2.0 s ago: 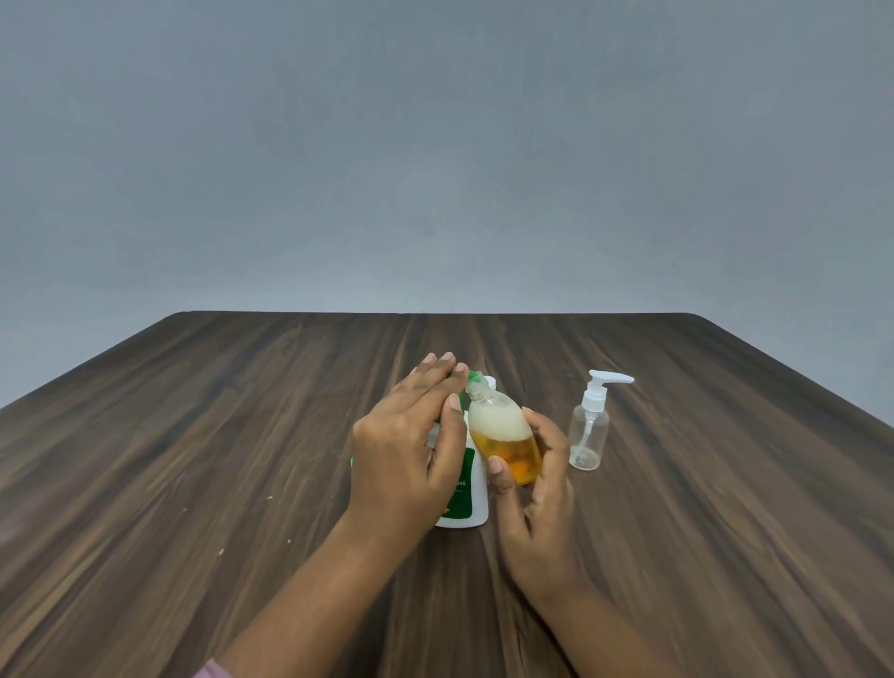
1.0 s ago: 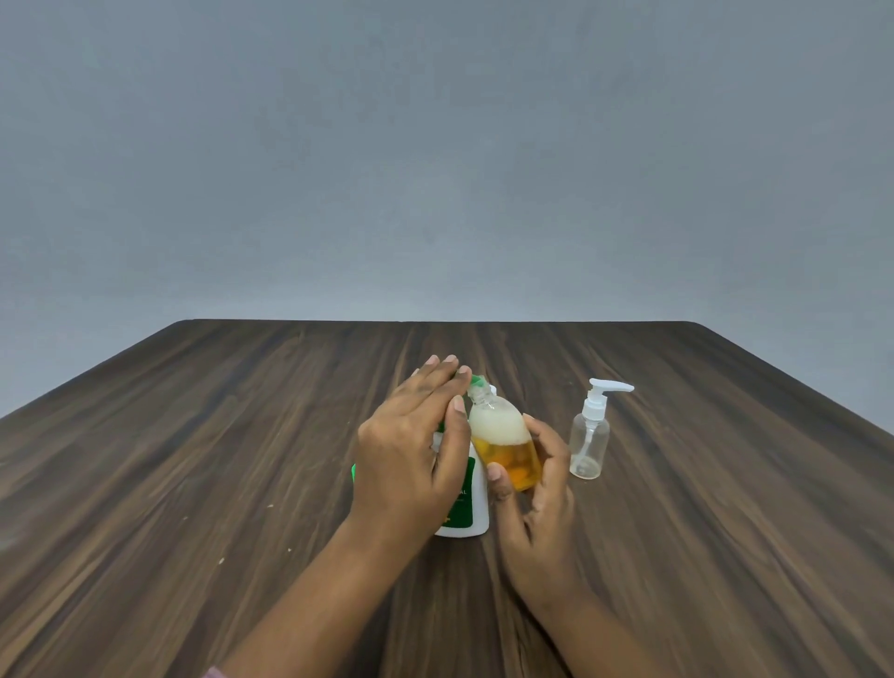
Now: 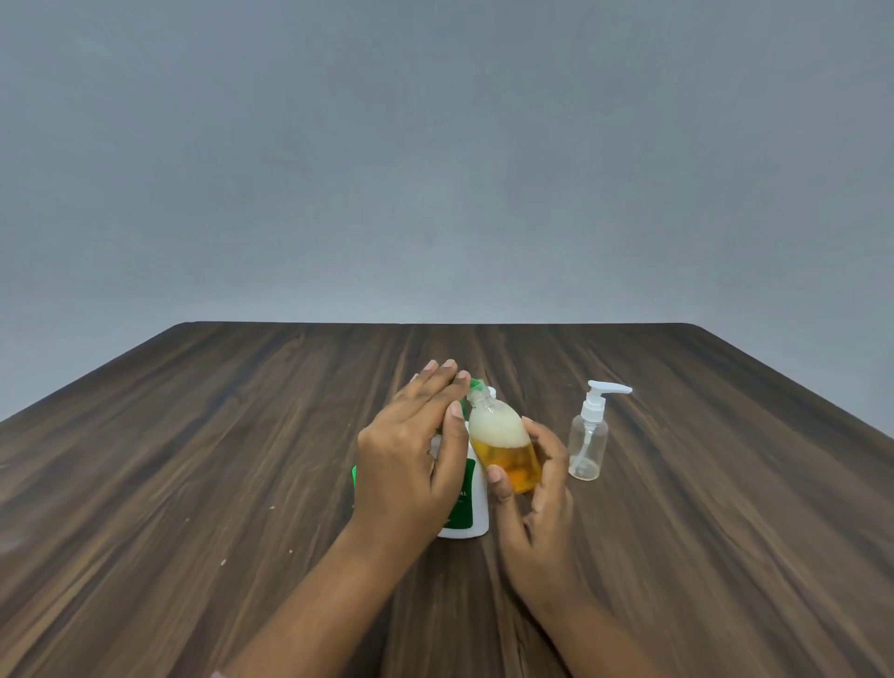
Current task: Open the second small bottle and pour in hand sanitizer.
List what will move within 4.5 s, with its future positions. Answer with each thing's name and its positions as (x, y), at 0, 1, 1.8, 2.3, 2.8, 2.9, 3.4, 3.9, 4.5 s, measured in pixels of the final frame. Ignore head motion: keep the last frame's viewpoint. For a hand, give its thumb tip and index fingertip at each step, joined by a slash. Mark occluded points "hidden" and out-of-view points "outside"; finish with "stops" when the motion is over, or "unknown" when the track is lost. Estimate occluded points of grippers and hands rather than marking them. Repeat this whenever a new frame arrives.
small oval bottle of amber liquid: (503, 445) (503, 448) (504, 442) (504, 445) (503, 445) (507, 443) (513, 455) (452, 538) (440, 541)
green bottle cap: (353, 474) (353, 474) (353, 474) (353, 474) (353, 474) (353, 474) (358, 478) (362, 480) (395, 484)
left hand: (446, 400)/(460, 373) (448, 406)/(458, 379) (451, 393)/(463, 370) (453, 405)/(463, 375) (451, 407)/(463, 374) (452, 405)/(464, 372) (423, 390)/(439, 347) (378, 495)/(375, 450) (386, 476)/(401, 444)
right hand: (494, 465)/(516, 421) (495, 463)/(518, 423) (494, 464)/(516, 419) (494, 469)/(517, 423) (495, 465)/(519, 420) (496, 460)/(521, 412) (506, 476)/(516, 439) (434, 568)/(460, 527) (426, 565)/(446, 525)

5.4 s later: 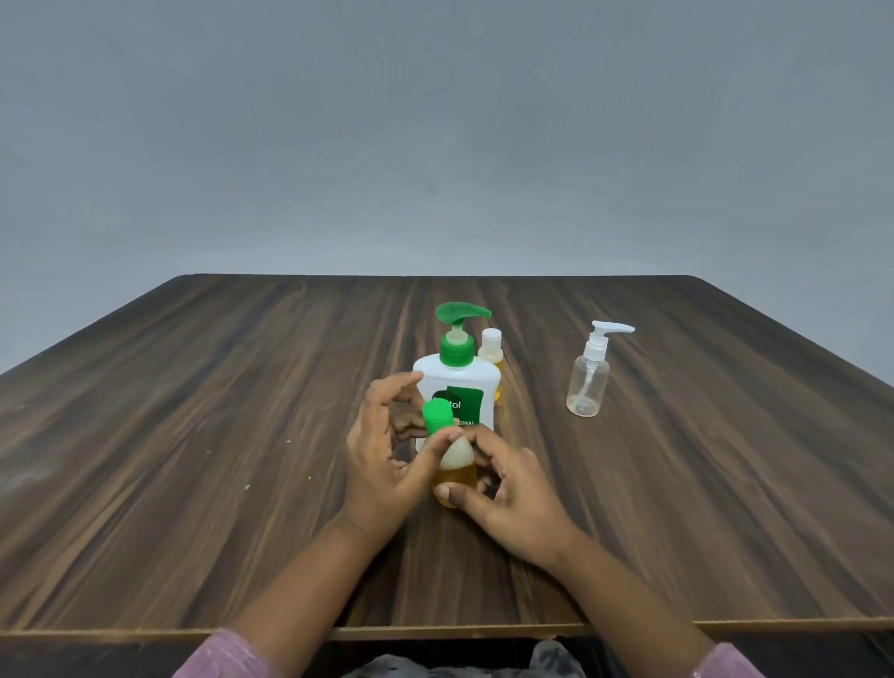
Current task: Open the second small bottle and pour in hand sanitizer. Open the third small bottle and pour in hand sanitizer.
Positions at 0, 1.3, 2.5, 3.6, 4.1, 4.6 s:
small oval bottle of amber liquid: (454, 463) (455, 465) (480, 477) (547, 417) (524, 379) (526, 380)
green bottle cap: (439, 415) (441, 419) (465, 410) (548, 383) (528, 342) (530, 342)
left hand: (453, 418)/(420, 367) (448, 420)/(428, 395) (468, 404)/(512, 406) (337, 389)/(378, 413) (347, 397)/(375, 400) (356, 398)/(386, 402)
right hand: (437, 484)/(438, 449) (436, 486)/(437, 445) (475, 482)/(435, 470) (529, 426)/(544, 401) (511, 384)/(524, 374) (535, 419)/(571, 397)

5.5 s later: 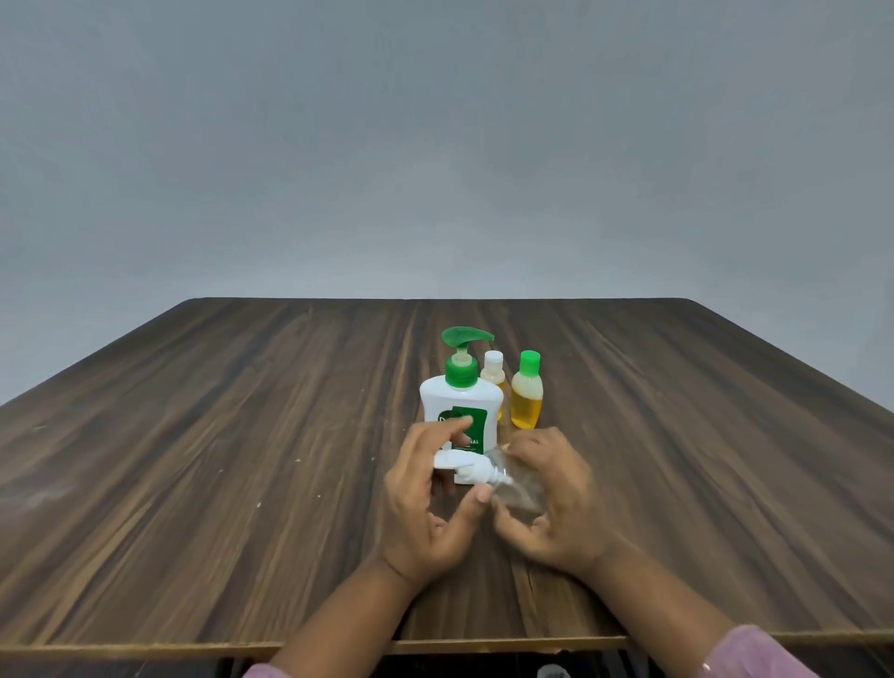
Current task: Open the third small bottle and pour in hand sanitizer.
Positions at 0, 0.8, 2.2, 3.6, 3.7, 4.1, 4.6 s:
small clear round bottle: (518, 482) (511, 473) (509, 468) (533, 385) (525, 382) (523, 381) (530, 372)
white pump top with tube: (468, 467) (450, 458) (434, 450) (366, 431) stops
left hand: (482, 470)/(468, 421) (464, 442)/(457, 450) (442, 429)/(439, 445) (376, 407)/(358, 418) (376, 407)/(359, 419) (368, 388)/(366, 379) (465, 367)/(476, 331)
right hand: (491, 491)/(503, 443) (499, 475)/(504, 421) (497, 474)/(513, 424) (518, 399)/(536, 374) (509, 395)/(527, 372) (509, 396)/(542, 362) (522, 396)/(564, 350)

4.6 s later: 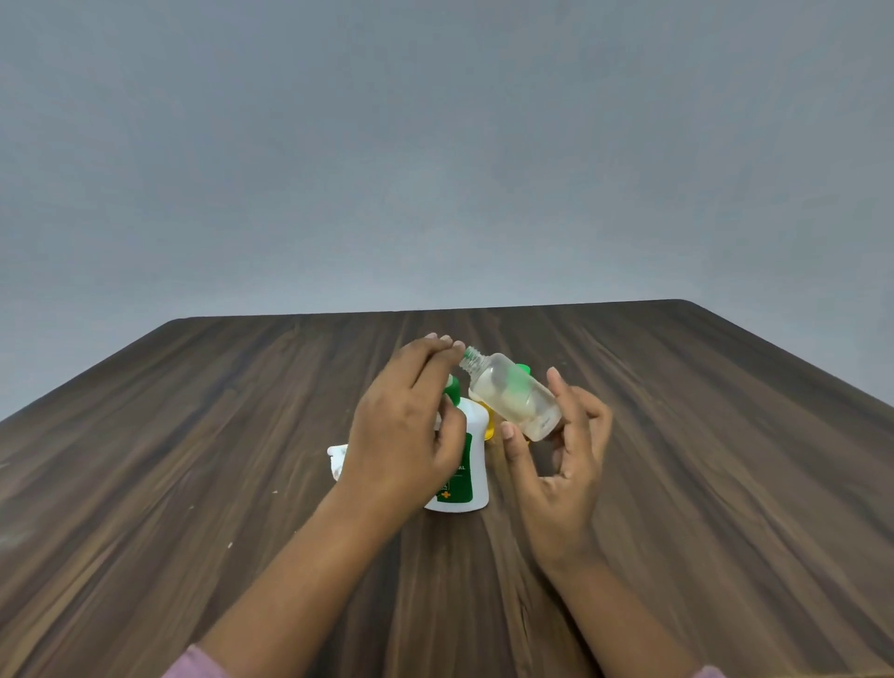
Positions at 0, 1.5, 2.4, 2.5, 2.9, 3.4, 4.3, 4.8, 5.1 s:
small clear round bottle: (515, 396) (514, 404) (507, 404) (508, 406) (519, 411) (513, 408) (509, 414) stops
left hand: (445, 392)/(457, 351) (426, 379)/(449, 372) (434, 387)/(448, 336) (432, 390)/(446, 336) (443, 415)/(451, 355) (447, 411)/(448, 352) stops
right hand: (510, 420)/(553, 369) (516, 425)/(543, 385) (506, 428)/(530, 385) (507, 432)/(529, 388) (521, 433)/(546, 390) (517, 428)/(539, 388) (504, 441)/(529, 395) stops

